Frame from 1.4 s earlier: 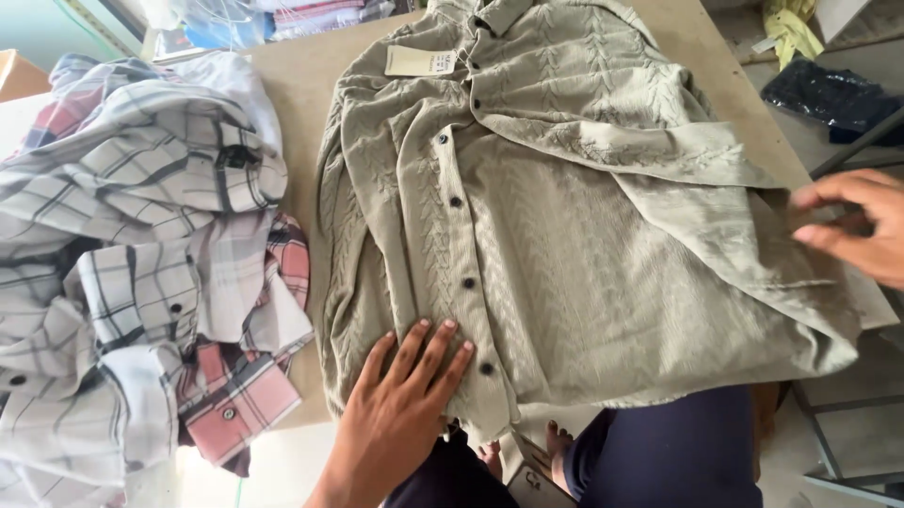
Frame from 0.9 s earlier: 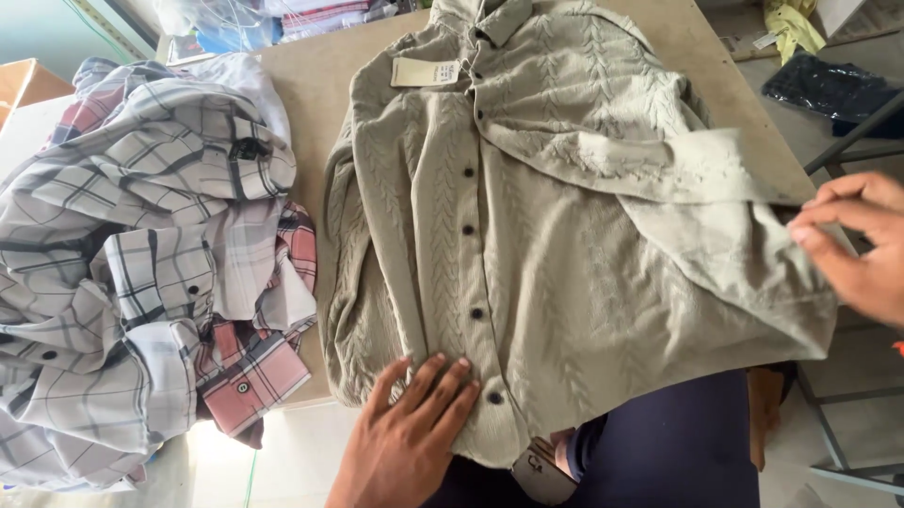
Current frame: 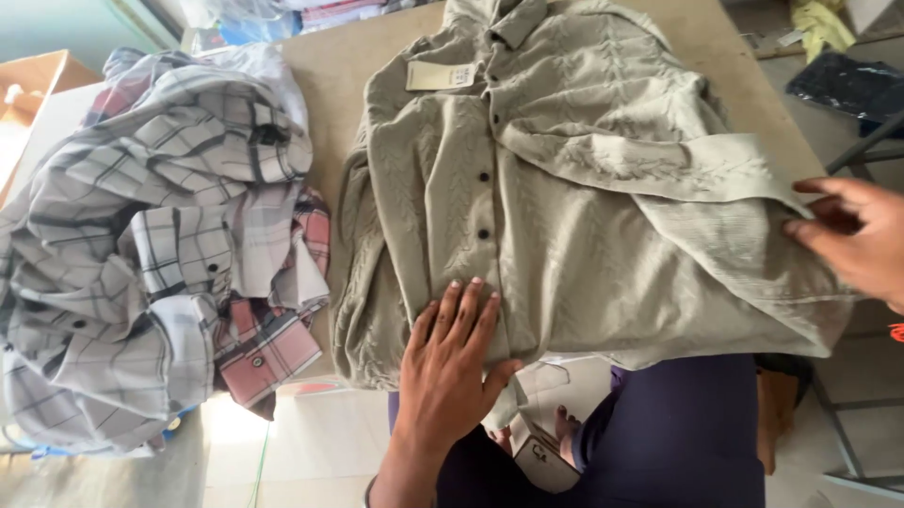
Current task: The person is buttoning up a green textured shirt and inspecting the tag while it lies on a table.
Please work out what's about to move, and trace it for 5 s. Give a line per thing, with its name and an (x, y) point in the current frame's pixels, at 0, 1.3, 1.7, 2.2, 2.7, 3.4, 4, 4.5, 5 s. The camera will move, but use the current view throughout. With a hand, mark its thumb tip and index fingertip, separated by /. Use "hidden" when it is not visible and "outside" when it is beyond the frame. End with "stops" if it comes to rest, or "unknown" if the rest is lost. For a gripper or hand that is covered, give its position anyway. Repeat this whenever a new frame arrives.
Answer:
left hand: (521, 361)/(490, 294) (517, 365)/(490, 288) (513, 364)/(492, 292) (514, 375)/(514, 322) (496, 384)/(502, 362) (487, 391)/(492, 343) (480, 175)/(489, 179) (500, 179)/(497, 184) (507, 191)/(506, 184)
right hand: (787, 229)/(794, 198) (839, 298)/(834, 247) (628, 443)/(638, 423) (581, 429)/(583, 404) (603, 452)/(610, 427) outside/(542, 473) (492, 147)/(541, 167) (523, 194)/(551, 204) (525, 190)/(537, 203)

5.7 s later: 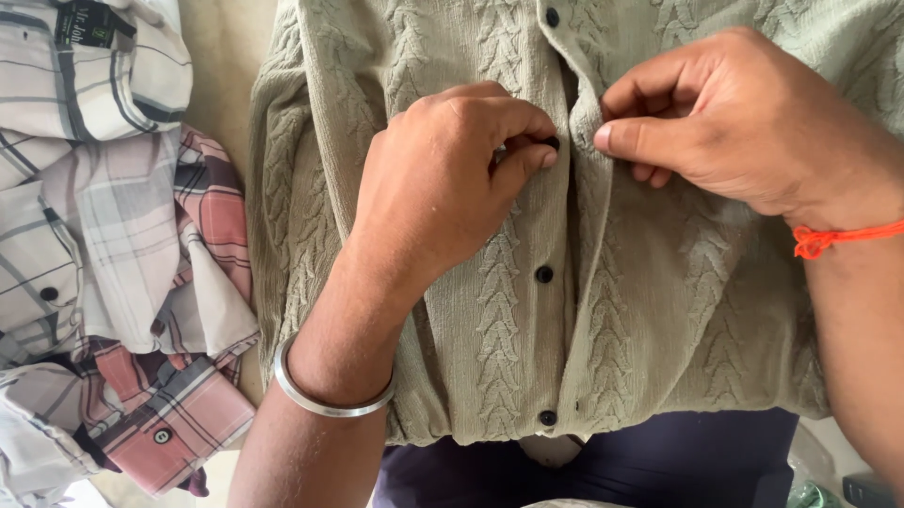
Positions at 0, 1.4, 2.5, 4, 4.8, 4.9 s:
green textured button-up shirt: (590, 190) (588, 197) (587, 200) (579, 192) (569, 189) (569, 188)
left hand: (553, 152)/(545, 134) (557, 157)/(550, 126) (558, 166)/(552, 120) (551, 145)/(542, 142) (551, 127)/(552, 97) (540, 131)/(544, 101)
right hand: (604, 137)/(592, 134) (583, 149)/(570, 145) (577, 181)/(569, 148) (571, 155)/(567, 138) (556, 157)/(565, 111) (558, 140)/(568, 110)

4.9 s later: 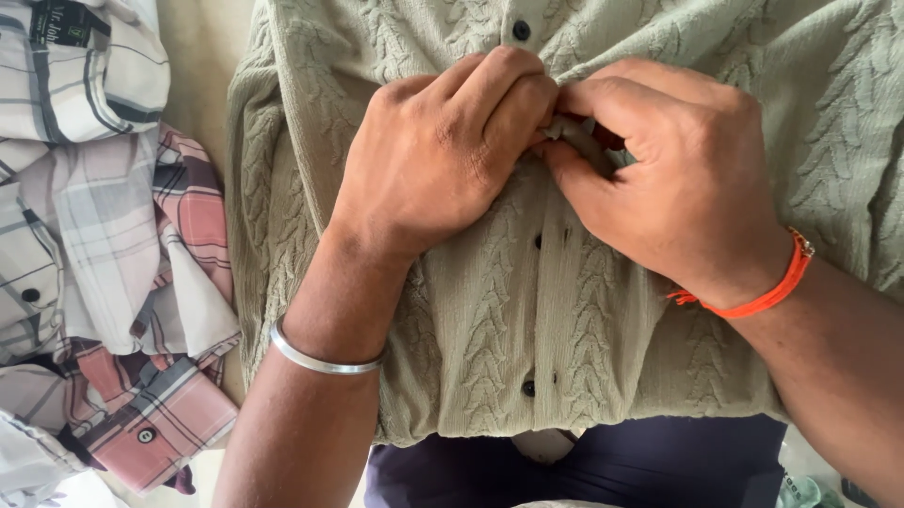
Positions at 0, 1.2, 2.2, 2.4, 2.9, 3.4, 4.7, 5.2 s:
green textured button-up shirt: (558, 183) (562, 169) (555, 164) (554, 165) (556, 161) (567, 168) (553, 161) (609, 136)
left hand: (529, 124)/(533, 93) (527, 129)/(524, 116) (528, 122)/(543, 80) (527, 117)/(540, 79) (526, 118)/(536, 89) (529, 122)/(534, 106) (503, 184)/(457, 21) (481, 141)/(490, 31)
right hand: (547, 133)/(557, 103) (568, 116)/(564, 103) (562, 91)/(584, 99) (558, 85)/(581, 93) (552, 100)/(570, 100) (575, 107)/(592, 98) unknown

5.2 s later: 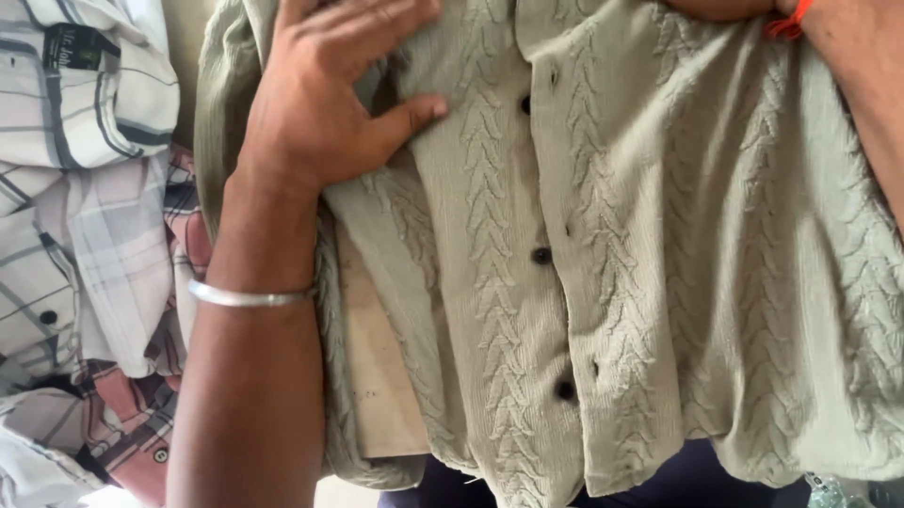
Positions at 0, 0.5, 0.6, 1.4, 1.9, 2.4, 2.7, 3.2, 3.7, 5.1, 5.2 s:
green textured button-up shirt: (572, 92) (552, 70) (560, 70) (550, 100) (518, 96) (541, 111) (539, 109) (525, 128) (544, 145) (540, 140) (541, 152)
left hand: (443, 110)/outside (437, 248)/(429, 24) (406, 256)/(407, 36) (444, 450)/(429, 437) (471, 408)/(459, 380) (457, 424)/(446, 391) (421, 406)/(413, 369) (424, 424)/(405, 390) (414, 430)/(402, 398) (519, 416)/(495, 401) (534, 416)/(499, 408)

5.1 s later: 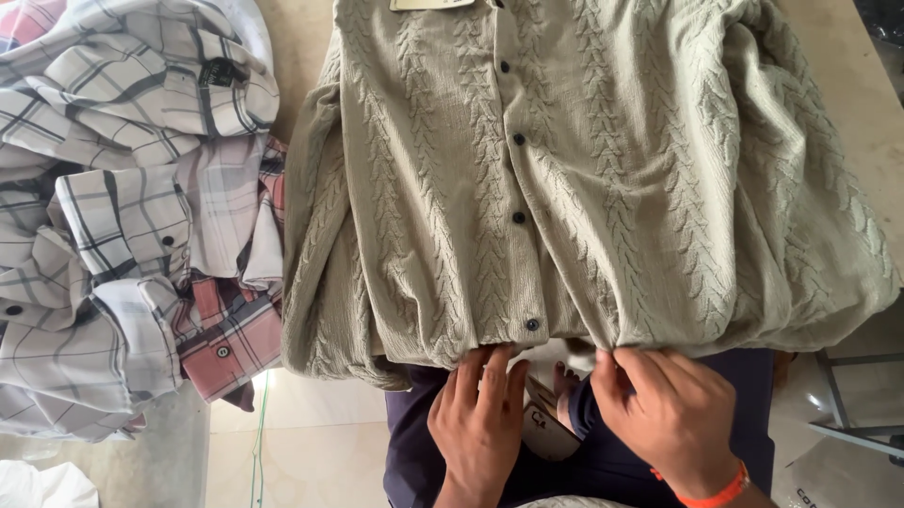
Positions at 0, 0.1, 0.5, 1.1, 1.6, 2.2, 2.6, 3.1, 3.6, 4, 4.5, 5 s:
green textured button-up shirt: (558, 162) (557, 169) (572, 181) (544, 142) (539, 153) (545, 150) stops
left hand: (519, 366)/(502, 345) (531, 365)/(504, 350) (538, 398)/(528, 390) (486, 205)/(489, 202) (507, 200)/(507, 194) (525, 214)/(520, 199) (519, 218)/(522, 209) (521, 210)/(527, 199) (528, 205)/(523, 196) (527, 201)/(525, 192) (524, 203)/(520, 192) (529, 204)/(533, 156)
right hand: (603, 351)/(622, 367) (609, 370)/(627, 389) (549, 455)/(579, 465) (499, 198)/(552, 209) (553, 214)/(577, 223) (547, 212)/(570, 224) (547, 215)/(577, 226) (550, 211)/(569, 226) (543, 199)/(554, 219) (541, 192)/(550, 216) (533, 190)/(547, 215) (543, 204)/(550, 225)

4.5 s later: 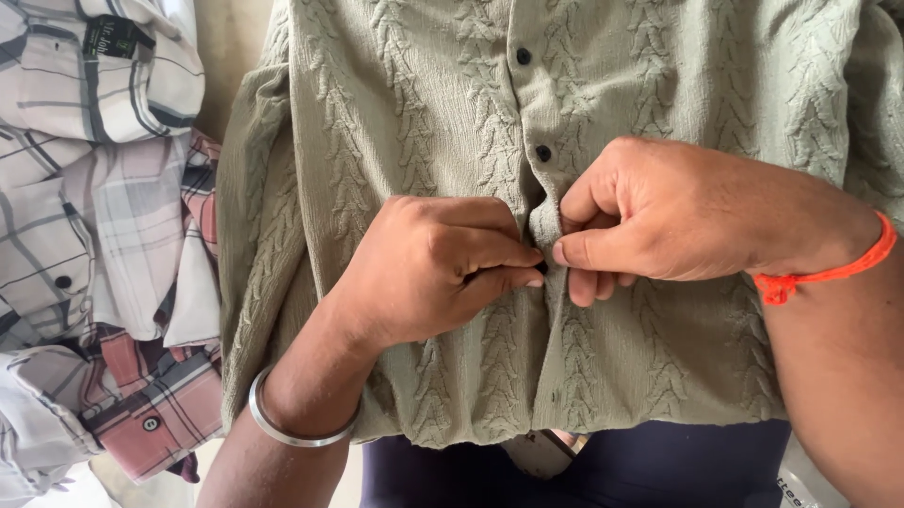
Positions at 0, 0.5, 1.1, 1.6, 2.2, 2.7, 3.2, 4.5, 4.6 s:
green textured button-up shirt: (565, 167) (564, 169) (559, 172) (556, 159) (544, 156) (537, 152) (533, 156) (532, 168) (531, 169)
left hand: (534, 284)/(529, 266) (542, 291)/(552, 220) (530, 290)/(539, 256) (527, 261)/(520, 232) (512, 229)/(521, 206) (508, 218)/(487, 201) (508, 211)/(492, 186) (512, 219)/(498, 186) (509, 221)/(501, 184)
right hand: (547, 257)/(565, 290) (559, 272)/(567, 297) (541, 300)/(569, 283) (554, 312)/(562, 265) (543, 248)/(536, 209) (533, 229)/(522, 192) (537, 216)/(525, 194) (545, 223)/(545, 203) (548, 227)/(548, 202)

